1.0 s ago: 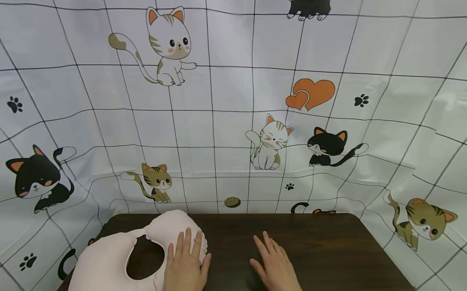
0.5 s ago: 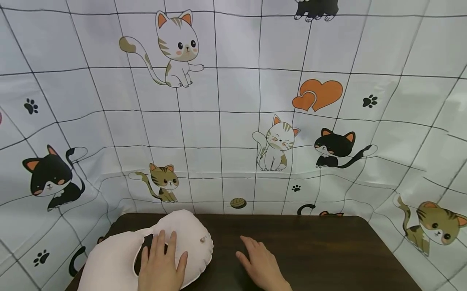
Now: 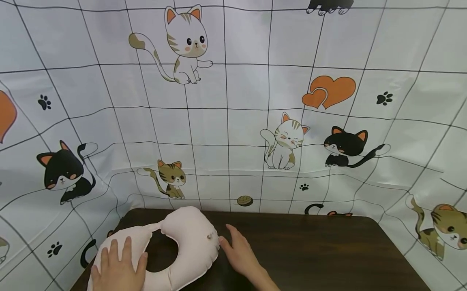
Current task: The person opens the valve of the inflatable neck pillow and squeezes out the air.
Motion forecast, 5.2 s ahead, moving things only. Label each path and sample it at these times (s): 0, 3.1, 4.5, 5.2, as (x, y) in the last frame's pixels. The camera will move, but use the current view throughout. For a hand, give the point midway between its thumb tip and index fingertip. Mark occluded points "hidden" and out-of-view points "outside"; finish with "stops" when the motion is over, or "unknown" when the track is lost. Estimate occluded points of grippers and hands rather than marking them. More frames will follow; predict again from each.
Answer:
pale pink inflatable neck pillow: (155, 277) (196, 283) (230, 282) (243, 282)
left hand: (134, 249) (148, 267) (186, 253) (201, 247)
right hand: (220, 230) (243, 249) (278, 257) (292, 264)

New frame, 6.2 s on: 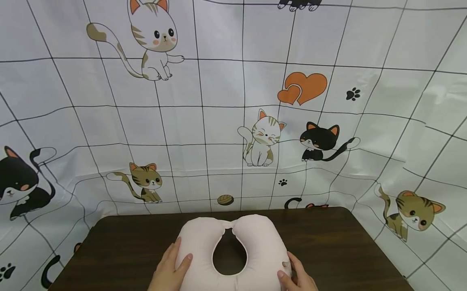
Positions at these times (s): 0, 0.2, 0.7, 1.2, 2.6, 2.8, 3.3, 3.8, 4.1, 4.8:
left hand: (184, 246) (183, 244) (200, 243) (206, 245) stops
right hand: (281, 261) (287, 253) (263, 269) (269, 271) (279, 265) (280, 263) (282, 258) unknown

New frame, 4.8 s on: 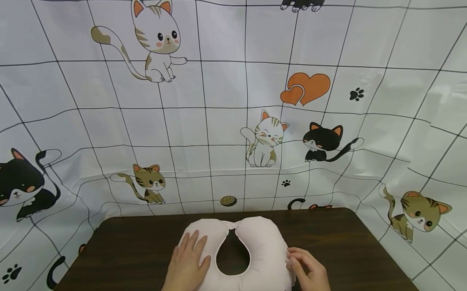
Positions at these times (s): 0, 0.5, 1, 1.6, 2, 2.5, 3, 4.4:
left hand: (206, 248) (209, 233) (214, 219) (216, 227) (216, 230) (217, 232) (214, 230) (212, 241)
right hand: (285, 254) (270, 232) (255, 215) (246, 222) (244, 228) (244, 230) (247, 227) (249, 240)

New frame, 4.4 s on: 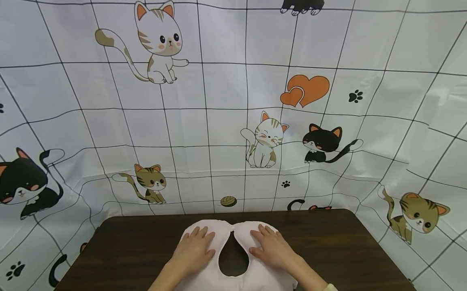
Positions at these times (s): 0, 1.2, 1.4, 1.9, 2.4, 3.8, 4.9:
left hand: (212, 241) (210, 249) (210, 250) (206, 246) (204, 250) (204, 257) (203, 266)
right hand: (249, 240) (255, 245) (254, 246) (257, 240) (258, 243) (258, 249) (258, 256)

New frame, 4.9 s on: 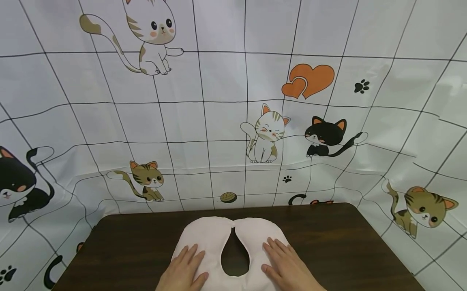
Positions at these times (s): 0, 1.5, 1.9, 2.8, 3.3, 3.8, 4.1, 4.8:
left hand: (204, 265) (206, 273) (205, 282) (208, 277) outside unknown
right hand: (260, 255) (263, 264) (262, 268) (261, 269) (256, 284) outside outside (253, 261)

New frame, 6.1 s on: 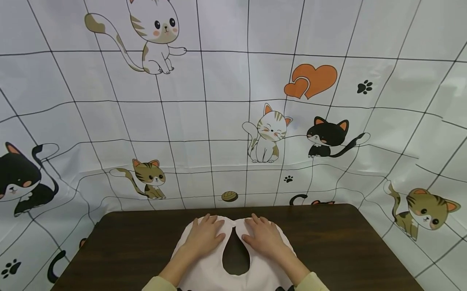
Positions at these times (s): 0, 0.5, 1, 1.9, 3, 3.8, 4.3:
left hand: (221, 227) (222, 227) (219, 227) (212, 233) (213, 237) (213, 243) (213, 244)
right hand: (242, 227) (242, 231) (243, 228) (250, 233) (251, 234) (251, 238) (251, 241)

